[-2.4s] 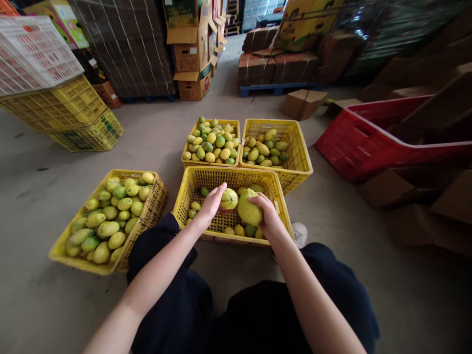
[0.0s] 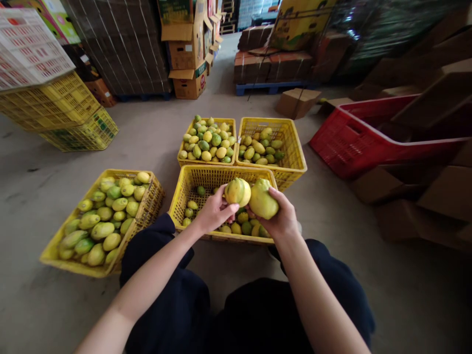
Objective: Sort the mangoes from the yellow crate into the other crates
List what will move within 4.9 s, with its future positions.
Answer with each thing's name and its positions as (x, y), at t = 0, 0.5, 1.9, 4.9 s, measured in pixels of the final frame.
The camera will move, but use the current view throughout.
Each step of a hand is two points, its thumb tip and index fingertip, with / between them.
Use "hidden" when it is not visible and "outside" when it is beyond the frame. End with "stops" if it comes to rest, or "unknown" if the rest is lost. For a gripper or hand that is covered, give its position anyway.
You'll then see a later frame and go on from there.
small yellow mango with green streaks: (237, 192) (234, 193) (224, 184) hidden
large yellow-green mango: (263, 200) (260, 200) (257, 197) (247, 211)
left hand: (240, 205)/(237, 190) (235, 201)/(236, 190) (214, 177)/(226, 177) (206, 205)/(205, 197)
right hand: (268, 186)/(258, 189) (262, 193)/(259, 187) (266, 189)/(261, 185) (255, 192)/(251, 195)

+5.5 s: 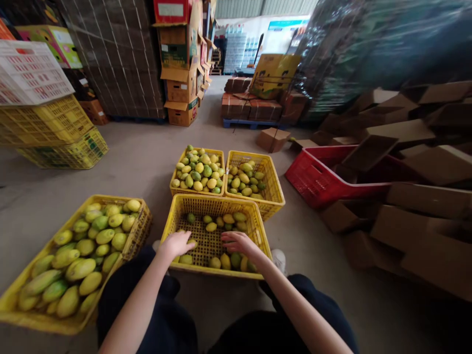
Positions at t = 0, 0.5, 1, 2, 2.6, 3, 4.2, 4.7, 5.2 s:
half-green, half-yellow mango: (186, 260) (186, 260) (199, 237) (268, 217) (270, 218) (269, 226) hidden hidden hidden
bright yellow mango: hidden hidden hidden hidden hidden (214, 230) (211, 235) (223, 242) (226, 238)
left hand: (194, 244)/(191, 236) (200, 256)/(198, 258) (198, 250)/(194, 242) (214, 246)/(216, 253) unknown
right hand: (228, 233)/(221, 235) (227, 264)/(225, 253) (233, 272)/(230, 255) (247, 229)/(251, 214) (253, 238)/(250, 224) (242, 240)/(247, 223) unknown

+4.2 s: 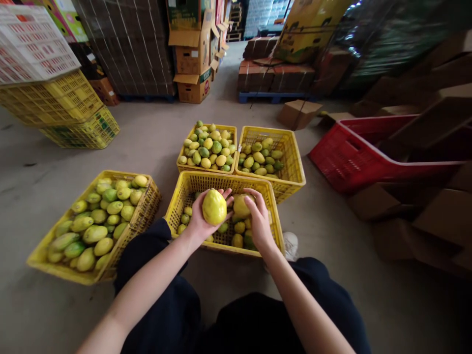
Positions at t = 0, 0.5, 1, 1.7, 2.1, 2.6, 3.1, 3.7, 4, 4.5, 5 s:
half-green, half-yellow mango: hidden hidden hidden (205, 197) (205, 199) (208, 200) (225, 206) (253, 202) (246, 210) (241, 210) (246, 212)
bright yellow mango: (214, 207) (227, 215) (230, 211) (244, 210) (223, 211) (224, 214) (234, 231) (220, 215) (212, 206) stops
left hand: (211, 190)/(221, 190) (225, 198)/(234, 191) unknown

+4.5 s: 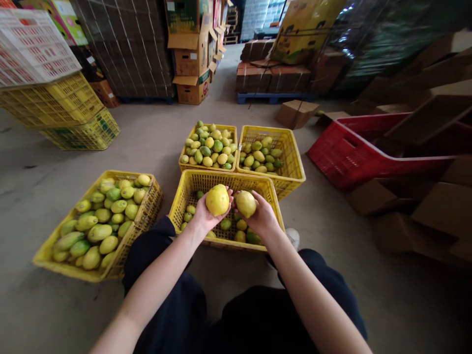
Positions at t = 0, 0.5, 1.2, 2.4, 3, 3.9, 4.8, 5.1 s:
half-green, half-yellow mango: (246, 204) (251, 206) (250, 208) (241, 203) (241, 204) (238, 205) (237, 197) (231, 194)
bright yellow mango: (218, 200) (216, 202) (219, 199) (218, 190) (213, 189) (208, 189) (201, 186) (203, 189)
left hand: (215, 191)/(226, 185) (215, 187)/(223, 187) (216, 187)/(226, 188) (212, 187)/(211, 176) (204, 180)/(218, 178) (199, 181)/(211, 175) (191, 180)/(205, 176) (194, 183)/(206, 179)
right hand: (249, 193)/(242, 191) (251, 195)/(245, 194) (251, 194)/(248, 196) (244, 192)/(241, 192) (245, 192)/(241, 192) (240, 194)/(238, 194) (239, 194)/(235, 190) (235, 191)/(228, 189)

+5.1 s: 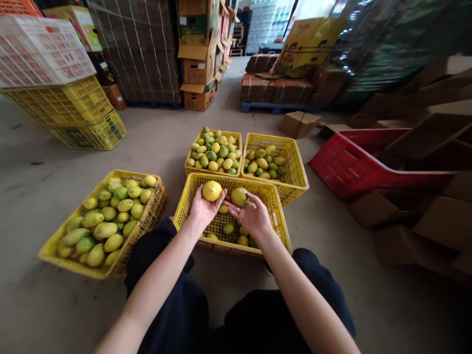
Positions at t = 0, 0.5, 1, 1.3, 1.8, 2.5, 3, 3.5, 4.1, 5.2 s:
bright yellow mango: (212, 191) (209, 191) (209, 192) (212, 194) (212, 195) (215, 194) (216, 199) (219, 199) (219, 199) (216, 196)
left hand: (204, 185)/(215, 182) (200, 185)/(209, 181) (201, 186)/(211, 183) (204, 185)/(216, 188) (208, 184)/(212, 184) (226, 202)/(215, 183) (223, 210)/(220, 186) (229, 211)/(223, 188) (228, 209)/(225, 187) (213, 190)/(217, 187)
right hand: (244, 194)/(237, 192) (241, 189)/(230, 193) (236, 192)/(227, 194) (234, 192)/(226, 196) (228, 199)/(235, 193) (231, 203)/(236, 186) (235, 206)/(240, 186) (235, 205)/(236, 190) (236, 205)/(238, 191) (241, 206)/(251, 192)

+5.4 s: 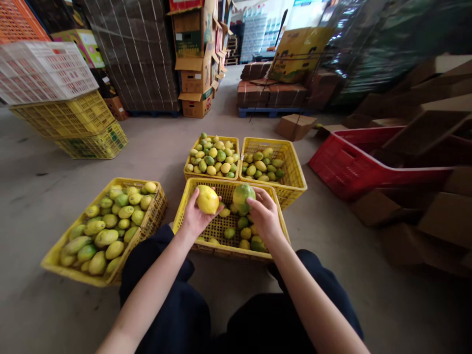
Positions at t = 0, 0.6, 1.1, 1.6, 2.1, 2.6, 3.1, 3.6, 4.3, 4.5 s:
half-green, half-yellow mango: (243, 199) (247, 201) (240, 202) (236, 199) (233, 197) (230, 195) (223, 199) (213, 197) (207, 201) (209, 201)
bright yellow mango: (207, 200) (204, 198) (205, 200) (222, 198) (232, 198) (243, 192) (242, 193) (249, 201) stops
left hand: (200, 187)/(210, 190) (198, 190)/(213, 188) (198, 190)/(215, 190) (212, 189)/(222, 184) (220, 187)/(232, 188) (225, 188)/(228, 186) (220, 186)/(223, 186) (209, 186)/(215, 184) stops
right hand: (246, 198)/(248, 192) (253, 192)/(242, 190) (245, 192)/(240, 195) (228, 198)/(230, 186) (224, 208)/(236, 187) (241, 197)/(243, 188) (238, 197)/(242, 187) (254, 190)/(244, 188) stops

